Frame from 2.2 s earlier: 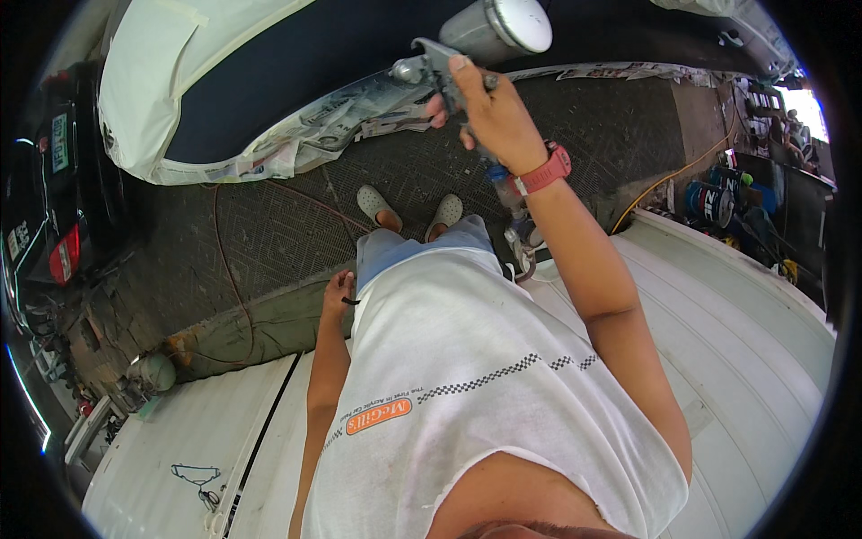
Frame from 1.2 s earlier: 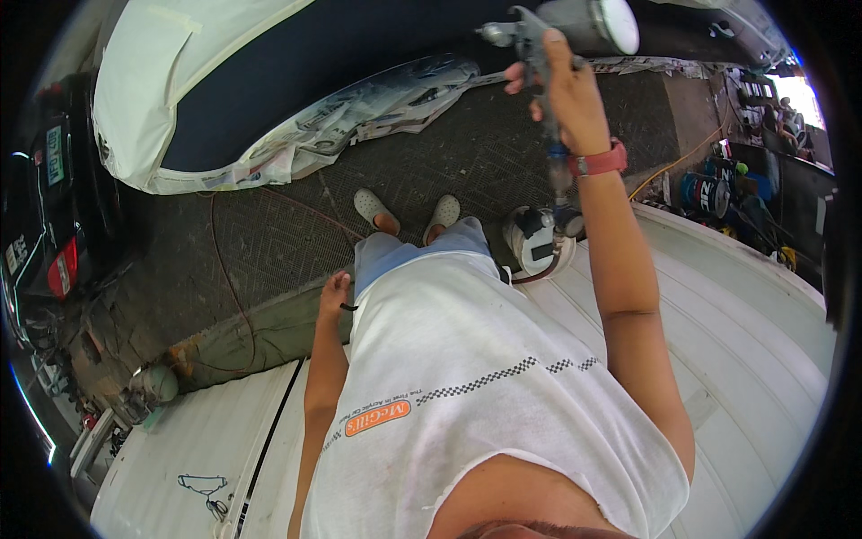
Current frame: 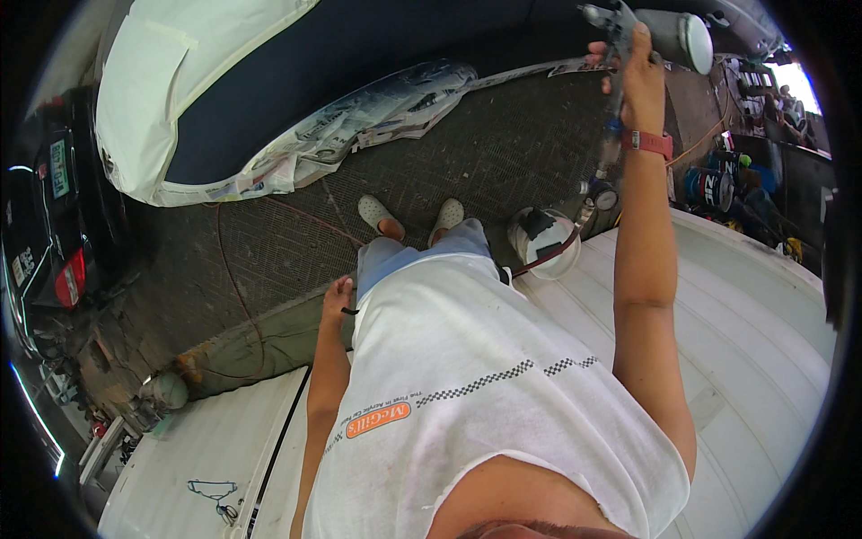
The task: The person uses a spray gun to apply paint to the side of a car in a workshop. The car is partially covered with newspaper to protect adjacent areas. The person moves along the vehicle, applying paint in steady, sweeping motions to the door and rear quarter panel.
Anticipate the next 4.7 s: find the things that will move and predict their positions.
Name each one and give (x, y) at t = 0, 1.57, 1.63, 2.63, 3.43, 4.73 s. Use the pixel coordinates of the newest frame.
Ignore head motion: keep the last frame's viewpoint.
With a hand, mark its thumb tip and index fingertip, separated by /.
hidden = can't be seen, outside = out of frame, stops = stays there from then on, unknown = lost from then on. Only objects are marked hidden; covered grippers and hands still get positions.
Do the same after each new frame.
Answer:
silver paint spray gun with cup and air hose: (642, 38) (631, 231) (639, 231) (714, 211) (757, 197) hidden
left hand: (350, 279)/(345, 277) (406, 192)/(395, 188) (414, 186)/(403, 182) (568, 81)/(559, 82) (635, 106)/(628, 102) (698, 179)/(692, 178)
right hand: (636, 28)/(606, 29) (624, 229)/(603, 223) (633, 230)/(613, 223) (717, 209)/(701, 199) (759, 193)/(749, 187) unknown

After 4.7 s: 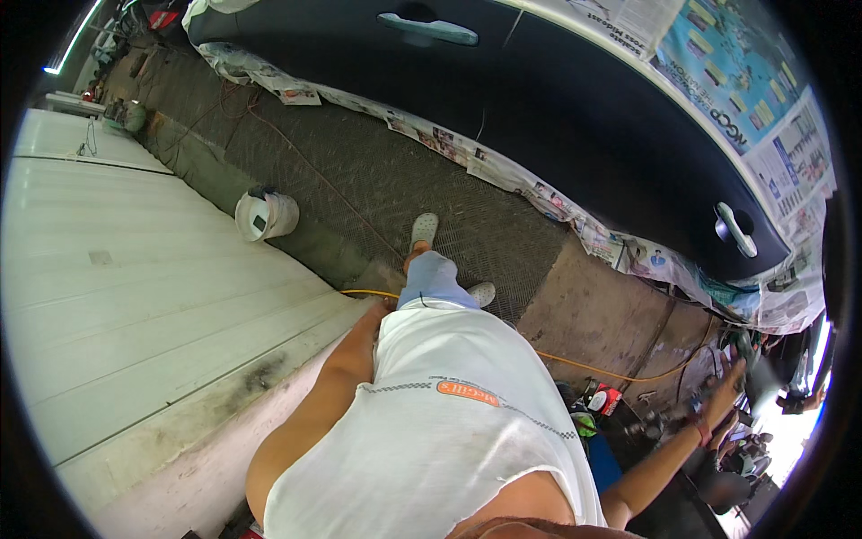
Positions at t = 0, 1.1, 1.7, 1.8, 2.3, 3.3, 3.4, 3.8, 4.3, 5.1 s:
silver paint spray gun with cup and air hose: (752, 367) (425, 181) (372, 143) (368, 145) (331, 123) (332, 124) (337, 122) (383, 156) (328, 119) (427, 173)
left hand: (398, 305)/(399, 302) (303, 230)/(306, 229) (265, 209)/(270, 203) (253, 208)/(263, 197) (238, 210)/(254, 201) (244, 217)/(262, 205) unknown
right hand: (743, 363)/(735, 351) (401, 185)/(419, 177) (345, 146)/(363, 140) (347, 138)/(362, 140) (314, 121)/(324, 122) (316, 123)/(326, 122) (319, 121)/(329, 121) (368, 144)/(382, 143) (309, 117)/(320, 119) (415, 162)/(414, 169)

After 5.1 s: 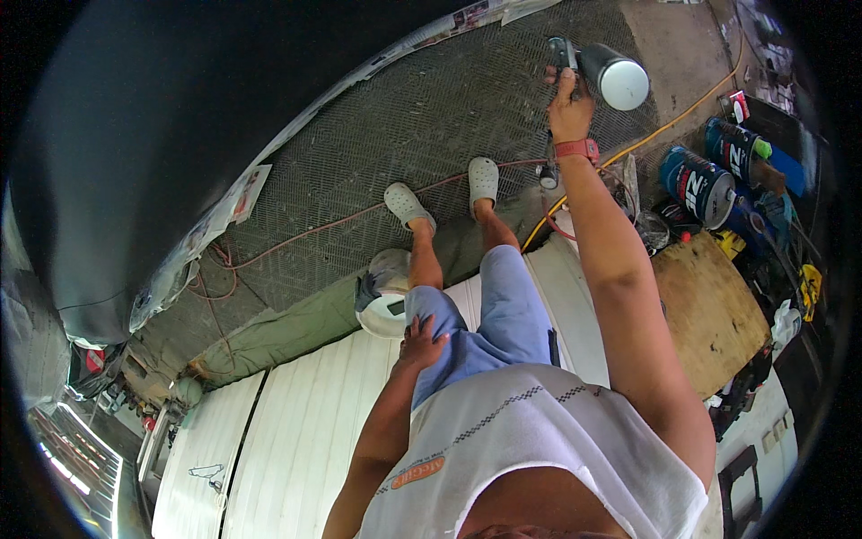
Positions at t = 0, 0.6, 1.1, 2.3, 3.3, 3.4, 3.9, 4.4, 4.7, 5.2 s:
silver paint spray gun with cup and air hose: (589, 70) (377, 141) (477, 72) (318, 174) (712, 76) (687, 70) (277, 199) (197, 259) (296, 171) (675, 73)
right hand: (561, 70)/(551, 79) (360, 173)/(363, 155) (454, 100)/(455, 113) (311, 210)/(328, 205) (702, 71)/(657, 66) (673, 68)/(625, 70) (270, 232)/(291, 230) (201, 288)/(218, 275) (285, 205)/(305, 205) (661, 74)/(623, 82)

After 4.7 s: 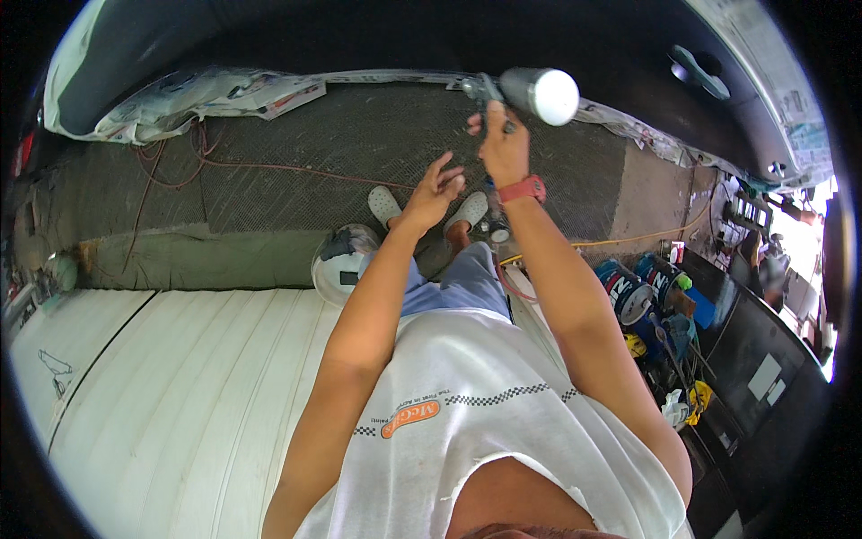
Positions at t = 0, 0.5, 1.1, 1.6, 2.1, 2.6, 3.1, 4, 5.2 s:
silver paint spray gun with cup and air hose: (513, 94) (665, 173) (692, 176) (514, 95) (394, 55) (646, 145) (715, 194) (533, 73) (722, 189)
left hand: (454, 179)/(452, 165) (350, 292)/(343, 292) (398, 250)/(388, 241) (341, 282)/(335, 276) (328, 274)/(325, 270) (349, 263)/(345, 257) (376, 257)/(368, 252) (342, 260)/(337, 254) (360, 246)/(353, 240)
right hand: (493, 102)/(478, 114) (660, 170)/(639, 168) (693, 171)/(667, 163) (496, 108)/(476, 121) (377, 76)/(365, 85) (634, 147)/(609, 146) (713, 189)/(690, 180) (511, 87)/(484, 92) (720, 187)/(693, 178)

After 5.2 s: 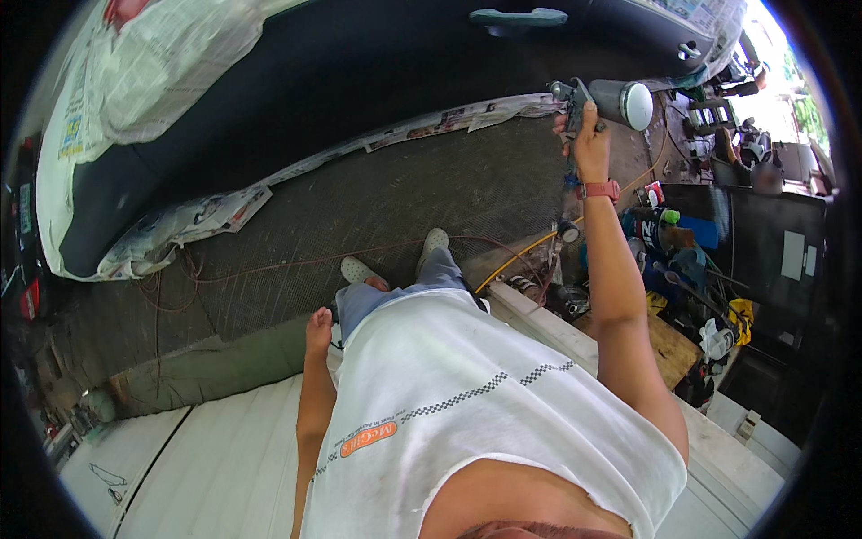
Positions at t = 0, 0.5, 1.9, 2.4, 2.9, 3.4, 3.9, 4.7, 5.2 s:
silver paint spray gun with cup and air hose: (595, 102) (642, 95) (318, 94) (565, 84) (377, 92) (190, 155) (466, 98) (625, 78) (618, 110)
left hand: (329, 311)/(324, 308) (343, 311)/(339, 310) (310, 329)/(308, 327) (296, 315)/(294, 313) (301, 323)/(299, 321) (302, 338)/(302, 337) (298, 323)/(297, 321) (357, 260)/(348, 257) (365, 265)/(360, 266)
right hand: (588, 102)/(564, 113) (635, 84)/(611, 88) (301, 106)/(300, 127) (557, 76)/(531, 84) (364, 99)/(348, 113) (177, 188)/(184, 194) (446, 109)/(426, 123) (622, 77)/(595, 78) (615, 114)/(590, 117)

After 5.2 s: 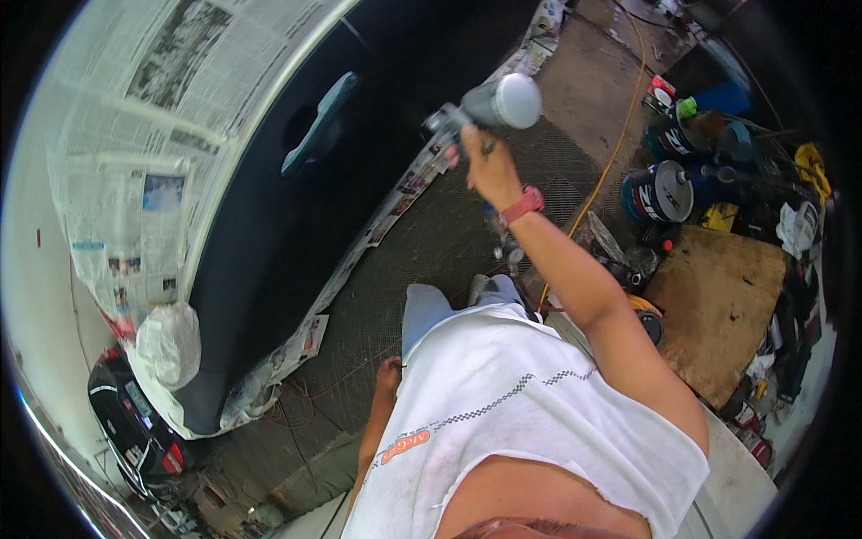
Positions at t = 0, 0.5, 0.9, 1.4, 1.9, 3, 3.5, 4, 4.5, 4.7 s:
silver paint spray gun with cup and air hose: (473, 115) (469, 45) outside outside outside outside outside outside outside outside
left hand: (397, 358)/(397, 359) (401, 279)/(398, 278) (402, 227)/(398, 229) (424, 251)/(421, 254) (493, 235)/(482, 242) (504, 234)/(494, 241) (498, 216)/(487, 223) (514, 237)/(500, 244) (510, 221)/(497, 225) (510, 226)/(496, 229)
right hand: (466, 127)/(453, 148) (461, 56)/(446, 78) outside outside outside outside outside outside outside/(567, 3) (545, 7)/(532, 20)

